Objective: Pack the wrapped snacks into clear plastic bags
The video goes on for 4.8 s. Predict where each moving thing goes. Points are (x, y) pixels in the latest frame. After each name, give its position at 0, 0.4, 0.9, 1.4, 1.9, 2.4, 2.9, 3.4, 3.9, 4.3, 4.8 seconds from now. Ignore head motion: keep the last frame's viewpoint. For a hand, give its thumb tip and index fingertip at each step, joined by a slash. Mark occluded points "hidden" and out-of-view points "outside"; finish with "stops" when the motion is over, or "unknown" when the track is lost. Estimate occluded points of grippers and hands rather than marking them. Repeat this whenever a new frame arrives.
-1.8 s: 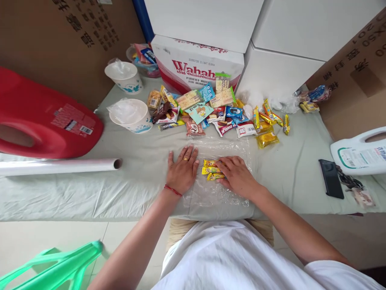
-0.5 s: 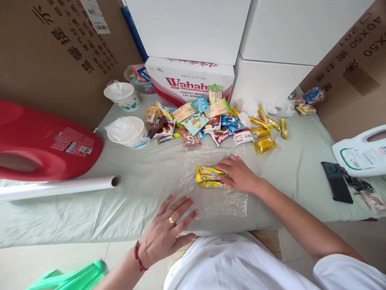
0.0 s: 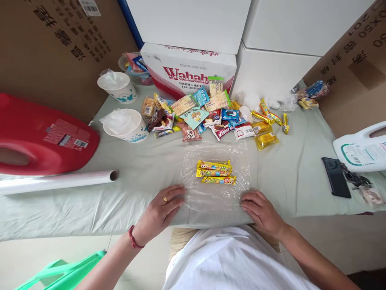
bunch of yellow snack bars: (216, 172) (216, 172) (217, 166) (215, 169) (218, 172) (217, 171) (213, 169) (213, 168) (205, 171) (205, 168) (206, 166)
clear plastic wrap sheet: (215, 179) (213, 165) (224, 163) (221, 164) (225, 165) (223, 165) (220, 163) (216, 163) (205, 167) (207, 165) (205, 168)
left hand: (177, 204)/(186, 203) (185, 162)/(186, 162) (203, 153)/(212, 149) (216, 158)/(216, 158) (217, 170)/(215, 171) (210, 172)/(208, 174) (206, 159)/(208, 161) (201, 159)/(202, 154) (200, 160)/(188, 135) (196, 162)/(197, 164) (171, 168)/(172, 164)
right hand: (247, 209)/(240, 208) (242, 164)/(242, 168) (239, 164)/(241, 170) (242, 169)/(243, 174) (249, 175)/(249, 180) (246, 169)/(247, 174) (240, 166)/(245, 169) (215, 149)/(215, 146) (213, 166)/(210, 171) (213, 171)/(204, 155) (212, 174)/(204, 177)

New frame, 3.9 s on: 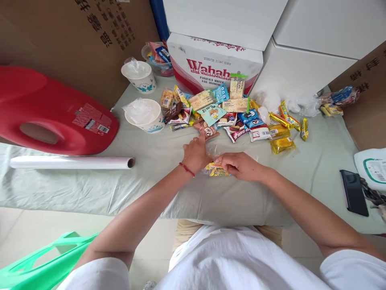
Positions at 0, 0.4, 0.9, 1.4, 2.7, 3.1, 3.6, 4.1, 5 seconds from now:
bunch of yellow snack bars: (217, 168) (218, 166) (218, 164) (219, 165) (234, 168) (234, 169) (245, 171) (249, 169) (307, 121)
clear plastic wrap sheet: (218, 164) (221, 164) (219, 166) (225, 168) (247, 172) (246, 172) (250, 176) (253, 172) (310, 120)
left hand: (213, 157)/(204, 130) (211, 159)/(211, 160) (187, 162)/(187, 158) (204, 164)/(203, 165) (224, 164)/(219, 161) (224, 163)/(220, 161) (234, 172)/(239, 170) (250, 194)/(256, 196) unknown
right hand: (227, 165)/(225, 170) (226, 170)/(219, 153) (225, 172)/(216, 175) (223, 171)/(211, 170) (257, 164)/(251, 161) (266, 174)/(258, 173) (247, 175)/(245, 173) (255, 175)/(246, 169) unknown

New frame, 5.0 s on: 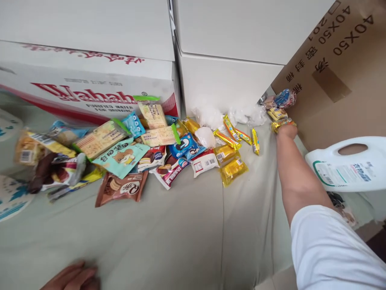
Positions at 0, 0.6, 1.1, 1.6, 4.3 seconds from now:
bunch of yellow snack bars: (253, 140) (275, 110) (277, 113) stops
clear plastic wrap sheet: (253, 141) (275, 110) (277, 113) stops
clear plastic wrap sheet: (242, 117) (242, 117) (237, 113) (206, 159) (160, 247)
wide white paper bowl: (11, 197) (11, 197) (11, 197) (11, 197) outside

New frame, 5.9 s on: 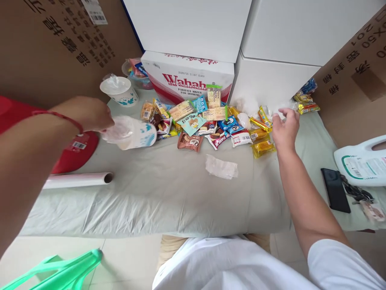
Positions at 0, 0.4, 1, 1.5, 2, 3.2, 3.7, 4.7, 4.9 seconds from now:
wide white paper bowl: (138, 134) (137, 155) (155, 149) (233, 187) (327, 82) (299, 93) stops
white paper cup: (120, 92) (120, 92) (120, 92) (120, 92) (120, 92) (168, 134) (198, 167) (212, 166) (212, 169)
crumpled clear plastic wrap: (118, 130) (147, 136) (249, 106) (249, 106) (249, 106) (249, 106) (249, 106) hidden hidden
crumpled clear plastic wrap: (114, 83) (114, 83) (114, 83) (114, 83) (114, 83) (173, 134) (198, 165) (252, 105) (254, 110)
left hand: (129, 117)/(111, 118) (135, 138)/(131, 141) (147, 156)/(132, 139) (215, 191)/(211, 193) (186, 183)/(185, 182) (162, 156)/(169, 154) (191, 183)/(199, 182) (198, 181)/(207, 180) (203, 187)/(211, 189)
right hand: (273, 114)/(274, 113) (212, 156)/(210, 156) (251, 125)/(264, 108) (254, 201)/(241, 200) (327, 87)/(340, 92) (254, 169)/(248, 164) (204, 169)/(196, 168) (253, 100)/(268, 77) unknown

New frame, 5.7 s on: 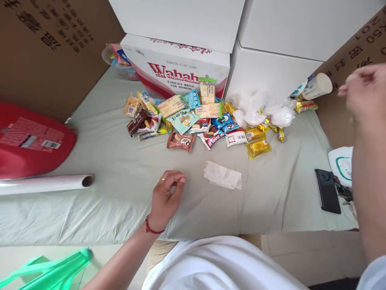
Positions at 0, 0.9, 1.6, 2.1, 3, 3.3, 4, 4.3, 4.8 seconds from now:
clear plastic wrap sheet: (223, 176) (206, 175) (216, 185) (216, 192) (242, 195) (223, 202) (233, 199) (230, 201) (241, 198)
left hand: (183, 179)/(186, 178) (201, 175)/(198, 180) (199, 178)/(205, 175) (208, 177)/(206, 180) (207, 179)/(208, 182) (231, 188)/(232, 176) (215, 181)/(220, 181) (218, 180)/(219, 187) (213, 174)/(216, 171)
right hand: (338, 88)/(330, 85) (242, 174)/(240, 174) (233, 174)/(233, 180) (237, 172)/(238, 175) (249, 171)/(249, 173) (236, 179)/(236, 182) (253, 180)/(253, 181) stops

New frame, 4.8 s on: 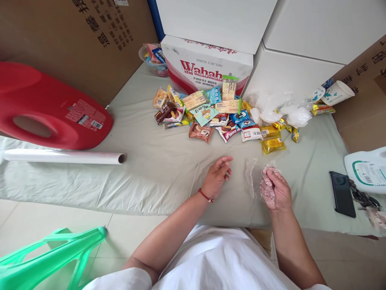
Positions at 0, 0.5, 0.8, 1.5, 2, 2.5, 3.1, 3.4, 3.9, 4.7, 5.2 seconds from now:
clear plastic wrap sheet: (261, 180) (254, 180) (250, 176) (226, 174) (236, 199) (234, 190) (229, 160) (225, 159) (218, 159) (223, 156) (223, 163)
left hand: (232, 161)/(233, 160) (237, 160)/(236, 167) (222, 160)/(223, 166) (199, 147)/(198, 154) (204, 168)/(208, 172) (208, 169)/(216, 171) (192, 172)/(197, 175) (174, 158)/(179, 159) (192, 153)/(197, 164) (195, 150)/(192, 153) (194, 149)/(192, 159)
right hand: (268, 170)/(267, 173) (268, 171)/(266, 173) (269, 168)/(269, 170) (260, 171)/(255, 169) (240, 174)/(236, 177) (241, 174)/(240, 181) (242, 148)/(241, 153) (248, 148)/(245, 152) (232, 164)/(227, 165) (257, 162)/(256, 167) (254, 158)/(251, 161)

